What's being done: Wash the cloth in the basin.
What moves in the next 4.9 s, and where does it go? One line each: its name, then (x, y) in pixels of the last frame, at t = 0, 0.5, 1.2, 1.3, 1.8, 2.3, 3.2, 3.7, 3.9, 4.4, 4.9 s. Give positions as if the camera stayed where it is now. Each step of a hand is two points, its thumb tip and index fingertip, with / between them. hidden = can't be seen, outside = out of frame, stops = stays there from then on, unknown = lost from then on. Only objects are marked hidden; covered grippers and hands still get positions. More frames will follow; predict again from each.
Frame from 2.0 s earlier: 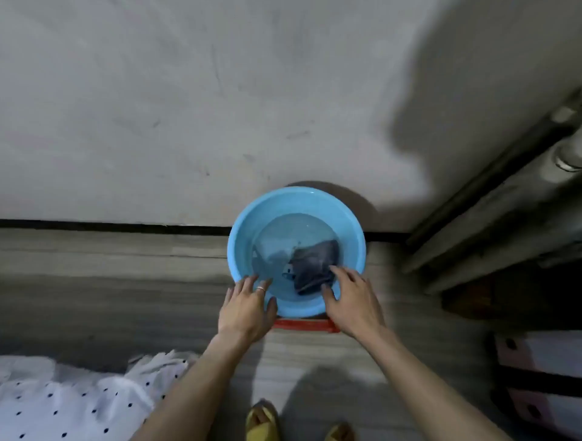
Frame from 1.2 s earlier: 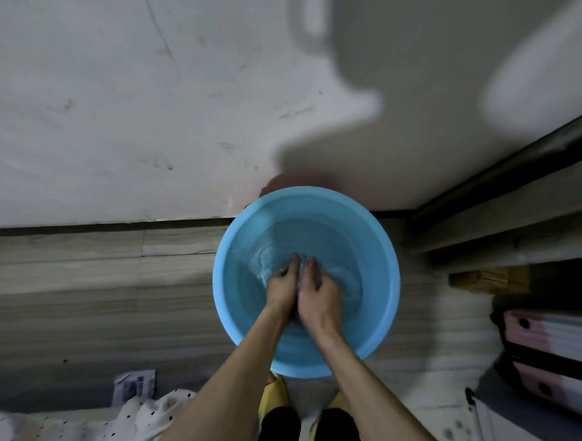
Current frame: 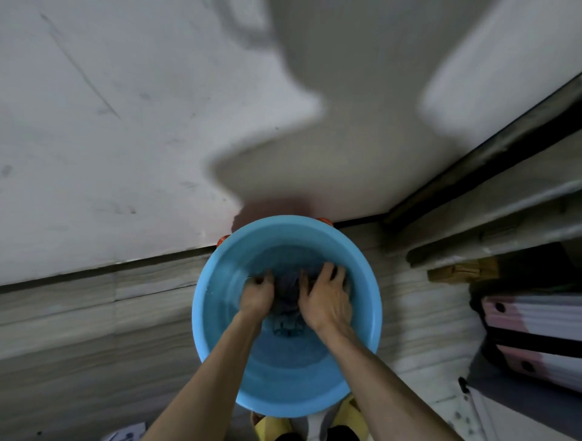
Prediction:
gray cleaning cloth: (291, 287) (276, 304) (275, 305) (276, 317) (286, 308) (332, 309) (333, 287) (291, 281) (281, 271) (293, 282) (307, 281)
left hand: (271, 270)/(278, 282) (278, 268)/(287, 279) (275, 268)/(279, 282) (279, 269)/(289, 283) (275, 299)/(281, 297) (251, 297)/(261, 264) (252, 293)/(254, 269) (300, 274)/(297, 264) (279, 263)/(281, 264) (302, 275)/(307, 276) (313, 273)/(302, 303)
right hand: (304, 273)/(323, 264) (286, 265)/(278, 287) (285, 267)/(273, 290) (293, 266)/(281, 284) (280, 286)/(286, 290) (328, 304)/(327, 296) (330, 274)/(327, 300) (328, 276)/(301, 282) (330, 306)/(328, 304) (340, 322)/(353, 278) (336, 327)/(349, 283)

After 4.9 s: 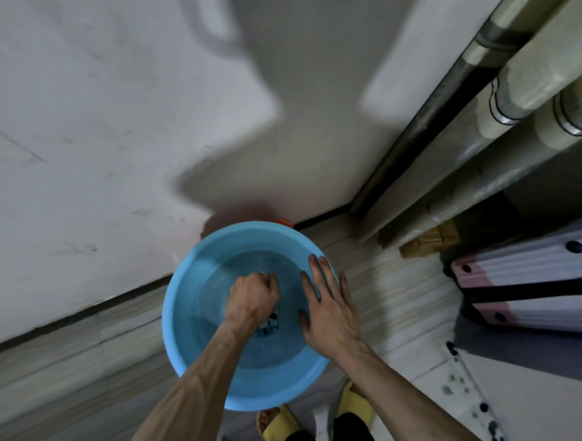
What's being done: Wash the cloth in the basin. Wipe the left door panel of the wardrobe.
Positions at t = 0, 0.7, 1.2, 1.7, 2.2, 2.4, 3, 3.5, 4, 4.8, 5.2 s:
gray cleaning cloth: (265, 279) (257, 283) (522, 315) hidden hidden hidden hidden hidden hidden hidden hidden
left hand: (270, 271)/(264, 300) (267, 278)/(263, 296) outside/(565, 292) unknown
right hand: (303, 316)/(308, 273) (295, 317)/(306, 280) (525, 328)/(513, 322) unknown

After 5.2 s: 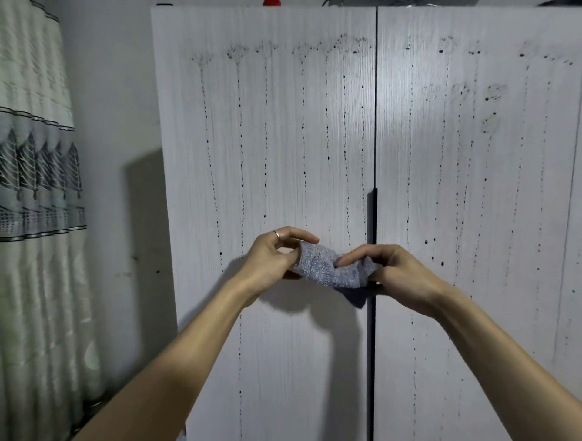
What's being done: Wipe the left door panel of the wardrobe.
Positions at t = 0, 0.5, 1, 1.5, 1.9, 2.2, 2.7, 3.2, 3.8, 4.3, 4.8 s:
gray cleaning cloth: (332, 271) (308, 174) (249, 22) (199, 78) (192, 97) (195, 23) (297, 20) (308, 29) (332, 27) (353, 30) (349, 89)
left hand: (304, 253)/(318, 244) (274, 166)/(283, 140) (191, 130)/(174, 93) (184, 138)/(172, 101) (178, 139)/(162, 104) (172, 139)/(157, 103) (173, 140)/(166, 110) (174, 137)/(168, 110) (273, 100)/(271, 67) (279, 104)/(271, 71) (249, 121)/(244, 90)
right hand: (364, 278)/(338, 270) (306, 166)/(304, 147) (256, 26)/outside (227, 103)/(200, 74) (217, 120)/(194, 96) (211, 51)/(189, 10) (301, 54)/(300, 9) (311, 58)/(312, 14) (342, 59)/(336, 14) (359, 60)/(356, 16) (359, 119)/(350, 83)

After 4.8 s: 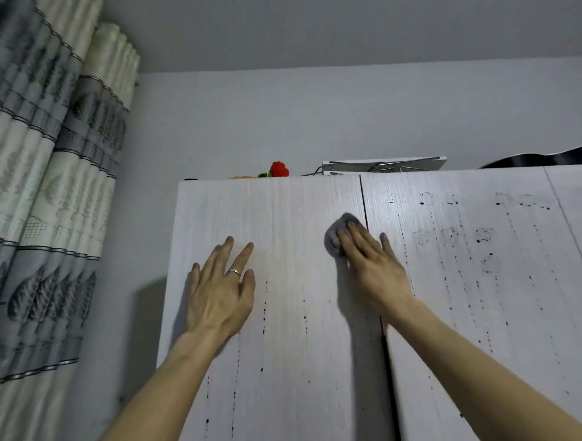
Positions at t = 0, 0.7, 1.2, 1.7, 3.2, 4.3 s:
gray cleaning cloth: (344, 234) (283, 268) (244, 294) (220, 305) (185, 349) (290, 398)
left hand: (248, 271)/(247, 240) (176, 341)/(161, 309) (171, 351)/(162, 314) (168, 360)/(160, 323) (153, 426)/(153, 380) (158, 439)/(153, 392)
right hand: (356, 259)/(344, 229) (289, 297)/(280, 267) (259, 323)/(243, 293) (241, 324)/(220, 305) (208, 384)/(182, 354) outside/(290, 394)

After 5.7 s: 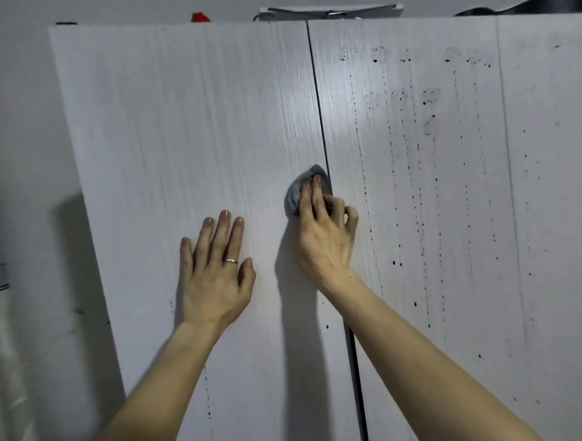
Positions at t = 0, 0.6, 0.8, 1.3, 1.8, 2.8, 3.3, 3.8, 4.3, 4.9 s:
gray cleaning cloth: (309, 189) (308, 207) (299, 294) (246, 284) (193, 311) (124, 278) (125, 234) (182, 251) (190, 283) (135, 329)
left hand: (244, 262)/(233, 222) (244, 260)/(233, 221) (245, 260)/(235, 221) (129, 325)/(105, 291) (131, 332)/(96, 303) (126, 382)/(119, 350) (126, 388)/(115, 355) (122, 387)/(94, 348) (135, 408)/(132, 384) outside/(140, 424)
right hand: (313, 221)/(314, 191) (314, 243)/(311, 207) (312, 323)/(301, 287) (267, 308)/(250, 279) (222, 319)/(198, 307) (158, 289)/(123, 276) (156, 250)/(127, 233) (208, 268)/(181, 250) (221, 296)/(190, 280) (165, 350)/(136, 325)

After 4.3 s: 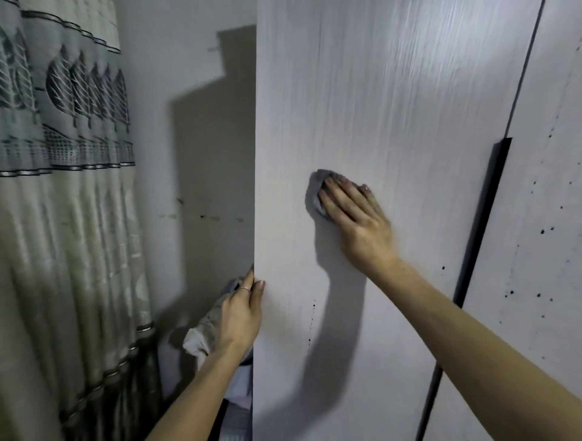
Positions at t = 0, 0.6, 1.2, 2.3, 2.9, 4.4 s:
gray cleaning cloth: (326, 192) (272, 219) (298, 316) (418, 332) (409, 340) (296, 315)
left hand: (259, 283)/(253, 265) (256, 317)/(254, 297) (251, 324)/(241, 283) (309, 327)/(280, 294) (307, 325)/(278, 292) (258, 375)/(255, 353)
right hand: (352, 212)/(329, 188) (293, 244)/(273, 216) (325, 326)/(303, 307) (407, 356)/(433, 326) (410, 369)/(414, 332) (304, 339)/(296, 313)

